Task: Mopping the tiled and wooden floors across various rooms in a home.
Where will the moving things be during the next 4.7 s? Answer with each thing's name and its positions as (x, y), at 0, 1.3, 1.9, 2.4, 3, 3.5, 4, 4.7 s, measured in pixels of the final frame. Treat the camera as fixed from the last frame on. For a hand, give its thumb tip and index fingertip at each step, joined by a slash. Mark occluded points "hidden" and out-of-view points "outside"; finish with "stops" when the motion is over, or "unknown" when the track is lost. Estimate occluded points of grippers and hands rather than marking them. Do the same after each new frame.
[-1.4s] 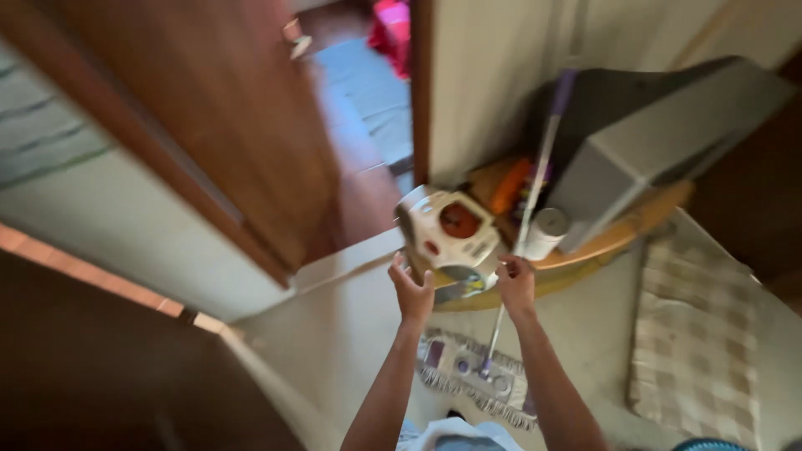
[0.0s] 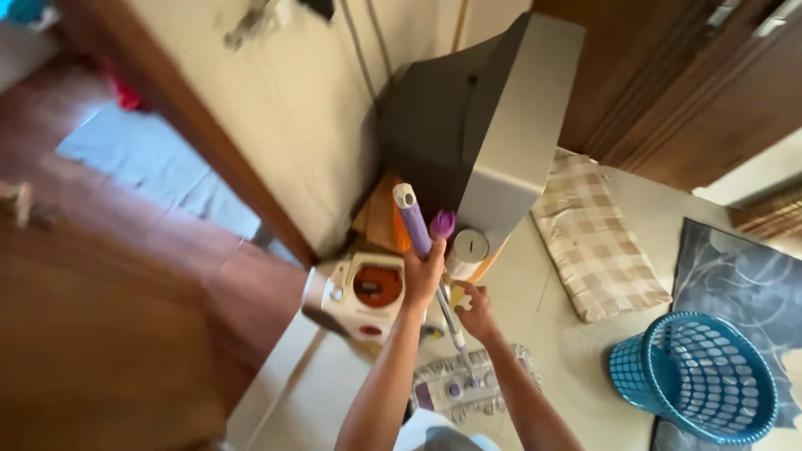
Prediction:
purple and white flat mop: (445, 307) outside outside outside (0, 110) outside outside outside
left hand: (440, 238)/(437, 250) outside (38, 391)/(15, 408) outside outside outside outside outside
right hand: (459, 303)/(459, 278) outside (15, 377)/(17, 382) (39, 139)/(36, 159) (46, 124)/(45, 130) outside (12, 125)/(13, 124) outside

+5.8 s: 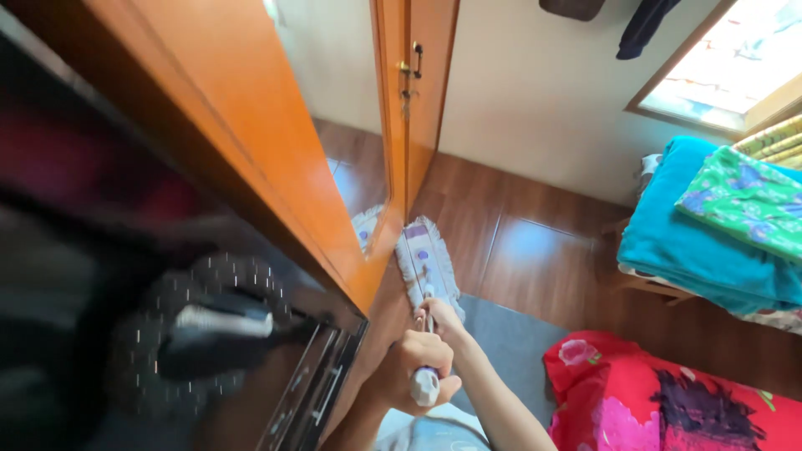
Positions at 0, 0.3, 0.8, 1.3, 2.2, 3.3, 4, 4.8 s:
purple and white flat mop: (427, 286) (428, 245) (442, 257) (454, 264) (483, 184) (607, 182) (597, 197) (574, 183)
left hand: (454, 380)/(431, 378) (436, 292)/(415, 291) (483, 297)/(470, 308) (477, 353)/(463, 360) (515, 238)/(499, 232) (630, 205)/(618, 201) (596, 225)/(586, 216) (556, 199)/(545, 194)
right hand: (419, 304)/(425, 308) (412, 271)/(412, 275) (425, 281)/(428, 282) (446, 276)/(448, 278) (466, 216)/(464, 218) (569, 212)/(568, 213) (544, 223)/(544, 228) (527, 216)/(527, 220)

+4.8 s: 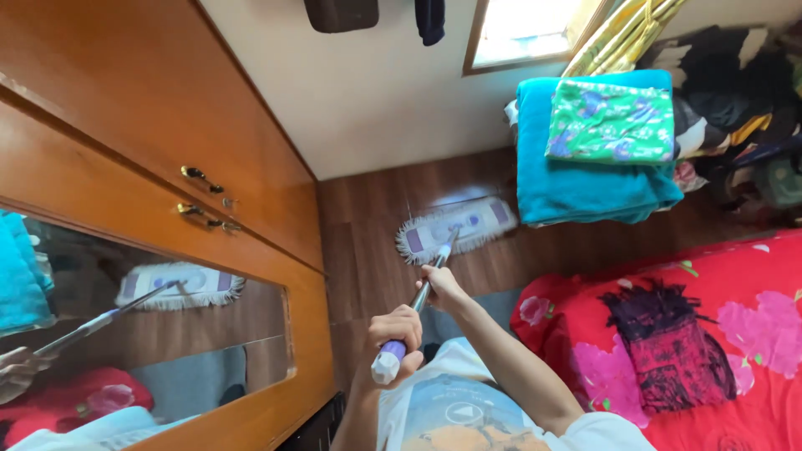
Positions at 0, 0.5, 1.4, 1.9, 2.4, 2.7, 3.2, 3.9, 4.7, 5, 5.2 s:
purple and white flat mop: (444, 253) (433, 187) (442, 167) (426, 217) (435, 246) (466, 287) (472, 277) (403, 391) (520, 341) (555, 290) (562, 259)
left hand: (422, 361)/(408, 356) (393, 277)/(385, 272) (433, 209)/(421, 208) (379, 297)/(369, 295) (418, 342)/(400, 344) (461, 419)/(439, 408) (508, 397)/(496, 398) outside (491, 439)/(484, 449) (525, 341)/(514, 351) (536, 291)/(525, 296)
right hand: (422, 272)/(424, 277) (415, 213)/(415, 222) (423, 202)/(424, 208) (404, 241)/(404, 246) (416, 273)/(419, 274) (444, 304)/(444, 312) (460, 291)/(458, 294) (374, 395)/(376, 404) (484, 334)/(484, 337) (515, 291)/(516, 293) (522, 265)/(521, 268)

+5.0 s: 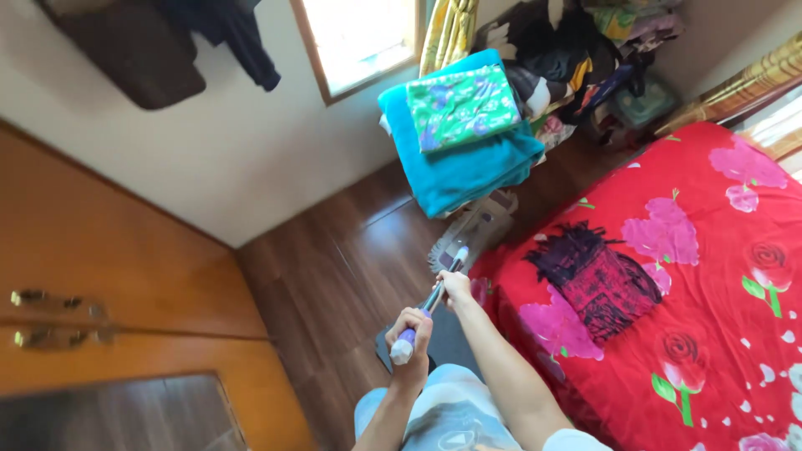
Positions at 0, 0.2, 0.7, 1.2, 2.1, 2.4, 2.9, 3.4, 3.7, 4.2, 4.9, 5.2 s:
purple and white flat mop: (459, 258) (455, 228) (463, 169) (530, 140) (607, 85) (587, 102) (510, 147) (448, 199) (424, 254) (439, 249) (396, 264) (383, 263)
left hand: (427, 318)/(421, 331) (421, 268)/(413, 277) (403, 172)/(398, 180) (513, 172)/(508, 165) (601, 91)/(598, 91) (580, 100)/(575, 100) (475, 156)/(470, 155) (426, 235)/(413, 231) (434, 346)/(419, 339) (433, 335)/(415, 338) (350, 328)/(337, 335) (339, 329)/(331, 339)
right hand: (438, 271)/(440, 272) (435, 245)/(435, 248) (444, 198)/(445, 200) (509, 175)/(517, 175) (569, 129)/(566, 133) (554, 140)/(550, 144) (481, 183)/(485, 183) (428, 229)/(430, 233) (407, 283)/(409, 290) (426, 268)/(425, 273) (388, 280)/(388, 284) (379, 281)/(380, 285)

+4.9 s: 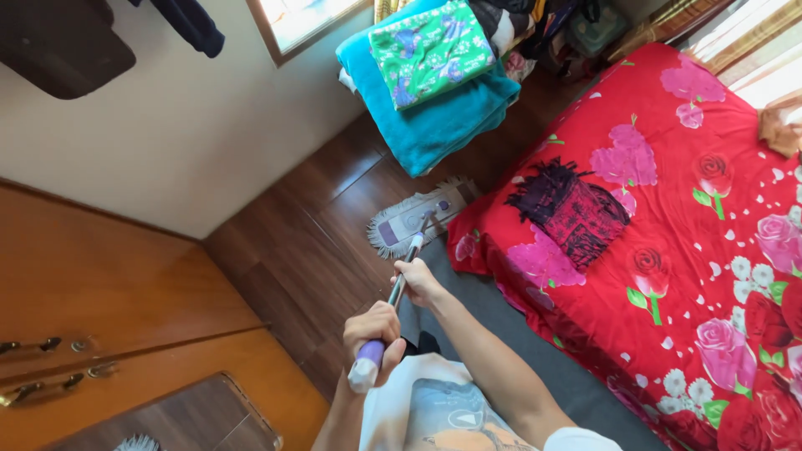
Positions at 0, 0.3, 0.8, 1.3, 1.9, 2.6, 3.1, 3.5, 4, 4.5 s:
purple and white flat mop: (414, 248) (400, 250) (408, 278) (430, 250) (431, 152) (514, 59) (487, 31) (450, 92) (434, 54) (435, 54)
left hand: (404, 335)/(391, 344) (391, 336)/(383, 348) (403, 377)/(388, 387) (431, 346)/(419, 352) (404, 211)/(393, 208) (512, 83)/(500, 72) (470, 63)/(457, 54) (405, 126)/(408, 111) (392, 101)/(384, 86) (399, 79)/(385, 72)
right hand: (396, 260)/(397, 264) (389, 264)/(389, 267) (388, 287)/(389, 292) (415, 260)/(414, 263) (418, 185)/(417, 188) (501, 101)/(507, 99) (459, 70)/(470, 61) (437, 123)/(449, 125) (400, 90)/(413, 77) (406, 83)/(410, 77)

